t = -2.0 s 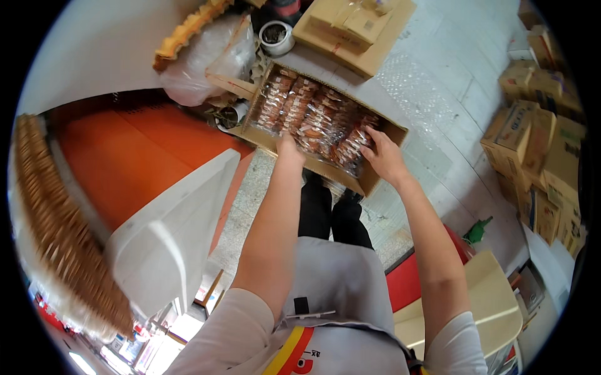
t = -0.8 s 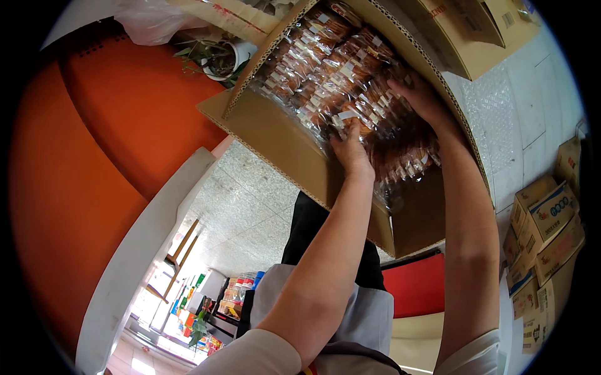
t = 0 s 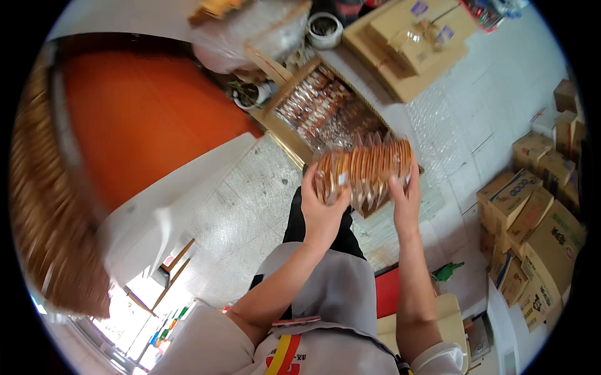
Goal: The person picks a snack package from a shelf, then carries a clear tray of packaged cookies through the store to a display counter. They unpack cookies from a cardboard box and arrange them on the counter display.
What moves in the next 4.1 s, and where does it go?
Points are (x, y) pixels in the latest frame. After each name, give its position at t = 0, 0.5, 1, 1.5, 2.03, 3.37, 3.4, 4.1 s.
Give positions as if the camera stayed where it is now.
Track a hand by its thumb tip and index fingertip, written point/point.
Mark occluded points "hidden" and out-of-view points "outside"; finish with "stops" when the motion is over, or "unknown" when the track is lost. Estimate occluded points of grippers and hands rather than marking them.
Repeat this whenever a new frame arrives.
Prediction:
row of wrapped cookies: (363, 169) hidden (69, 307) (86, 259) (83, 265) hidden hidden hidden

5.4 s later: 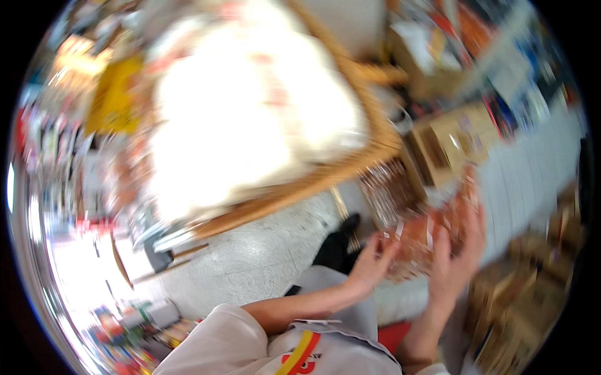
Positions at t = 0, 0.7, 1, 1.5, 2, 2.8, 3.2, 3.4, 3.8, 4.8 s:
row of wrapped cookies: (427, 234) (79, 252) (79, 206) (96, 172) (95, 174) (89, 178) (89, 178) (90, 176) (101, 170) (88, 176)
left hand: (393, 242)/(390, 236) (94, 254)/(102, 243) (69, 210)/(85, 203) (89, 178)/(97, 168) (88, 172)/(91, 161) (91, 180)/(88, 171) stops
right hand: (443, 233)/(467, 205) (70, 253)/(56, 236) (69, 185)/(77, 167) (93, 163)/(105, 143) (96, 160)/(110, 145) (99, 201)/(96, 200) (131, 184)/(138, 174) (127, 183)/(138, 174) (125, 173)/(125, 167) (87, 166)/(82, 153)

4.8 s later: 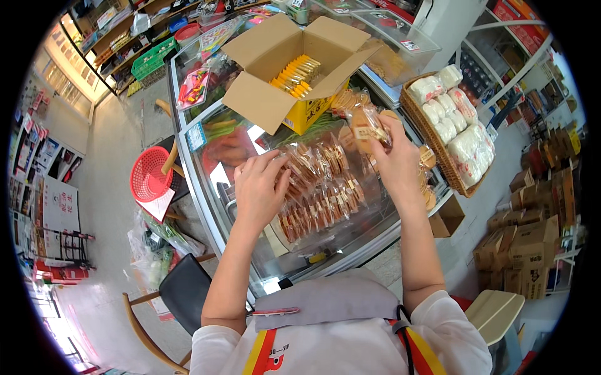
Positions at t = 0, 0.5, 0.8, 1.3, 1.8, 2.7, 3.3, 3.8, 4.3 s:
row of wrapped cookies: (315, 164) (316, 163) (318, 164) (292, 171) (292, 174) (308, 168) (310, 166) (302, 167) (285, 172)
small bunch of wrapped cookies: hidden hidden hidden (305, 158) (326, 154) (351, 208) (355, 198) (349, 207) (354, 215)
left hand: (287, 173)/(284, 159) (289, 173)/(286, 159) (288, 173)/(286, 159) (260, 164)/(256, 151) (271, 180)/(258, 162) (271, 179)/(259, 162) (271, 180)/(260, 162) (272, 186)/(254, 161) (269, 194)/(248, 167)
right hand: (369, 142)/(375, 121) (351, 162)/(348, 151) (347, 167)/(344, 148) (303, 173)/(309, 136) (335, 158)/(337, 122) (362, 209)/(337, 193) (370, 212)/(352, 195) (341, 229)/(341, 189) (303, 169)/(296, 128)

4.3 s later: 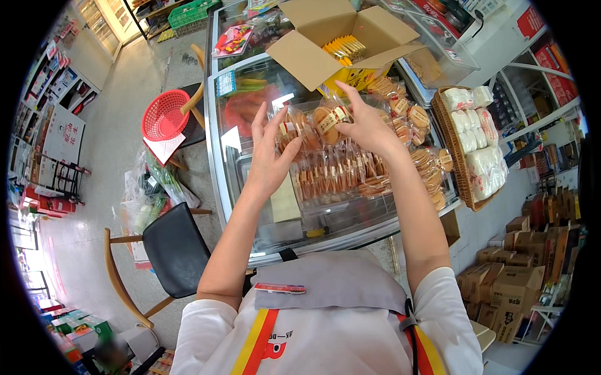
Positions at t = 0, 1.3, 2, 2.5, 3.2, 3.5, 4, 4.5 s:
row of wrapped cookies: (315, 129) (327, 130) stops
small bunch of wrapped cookies: (375, 186) (351, 191) (337, 193) (337, 194) (337, 193) (337, 195) (336, 192) (331, 183)
left hand: (299, 141)/(285, 109) (326, 203)/(335, 179) (319, 213)/(322, 192) (303, 214)/(309, 202) (308, 223)/(314, 215) (315, 215)/(315, 210) (323, 214)/(318, 203) (321, 209)/(319, 197)
right hand: (336, 128)/(338, 89) (369, 201)/(355, 178) (353, 195)/(336, 178) (355, 195)/(343, 185) (352, 196)/(344, 186) (352, 206)/(342, 188) (351, 205)/(337, 184) (345, 191)/(334, 178)

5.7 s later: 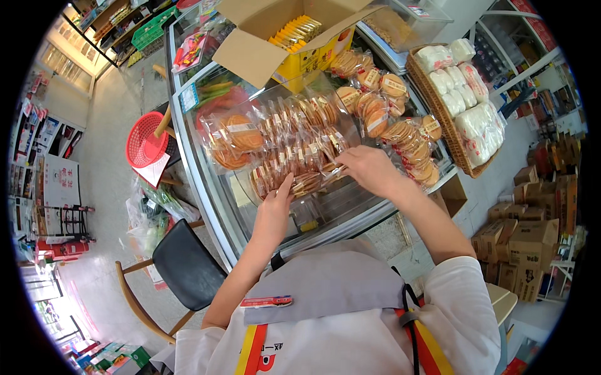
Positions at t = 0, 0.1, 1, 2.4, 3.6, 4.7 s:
clear plastic tray: (294, 143) (291, 141) (279, 154) (279, 154) (272, 150) (277, 149)
small bunch of wrapped cookies: (235, 139) (235, 139) (249, 127) (274, 129) stops
left hand: (292, 196)/(290, 172) (292, 197)/(291, 173) (235, 158)/(239, 136) (253, 188)/(228, 165) (267, 203)/(254, 181) (282, 194)/(261, 173)
right hand: (350, 167)/(344, 160) (349, 170)/(345, 164) (238, 146)/(252, 108) (308, 165)/(307, 145) (290, 206)/(284, 197) (306, 197)/(303, 196)

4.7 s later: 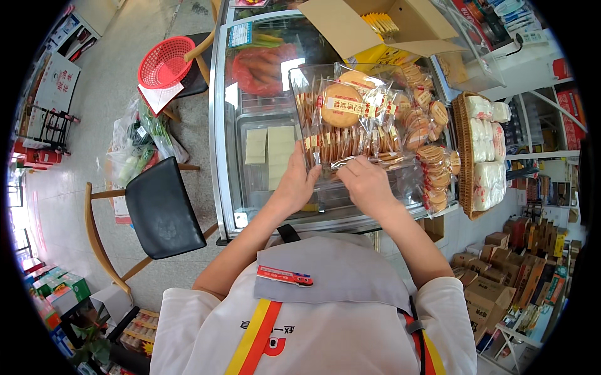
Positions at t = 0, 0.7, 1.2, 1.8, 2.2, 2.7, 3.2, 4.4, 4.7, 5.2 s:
clear plastic tray: (349, 123) (352, 126) (356, 125) (354, 123) (350, 123) (350, 123) (345, 124) (376, 153) stops
small bunch of wrapped cookies: (344, 103) (344, 103) (344, 103) (344, 103) (344, 103) (344, 103) (344, 103) (368, 129) (349, 153) (378, 138)
left hand: (318, 168)/(301, 139) (321, 164)/(308, 141) (314, 156)/(306, 137) (314, 154)/(306, 138) (314, 156)/(309, 139) (313, 157)/(308, 140) (313, 160)/(296, 136) (344, 149)/(362, 96) (332, 150)/(372, 112) (357, 149)/(390, 106)
right hand: (349, 180)/(348, 178) (368, 165)/(364, 156) (357, 167)/(357, 165) (393, 166)/(391, 161) (381, 177)/(380, 176) (366, 176)/(365, 174) (414, 164)/(408, 153) (406, 126)/(419, 113) (346, 176)/(384, 137) (386, 162)/(422, 133)

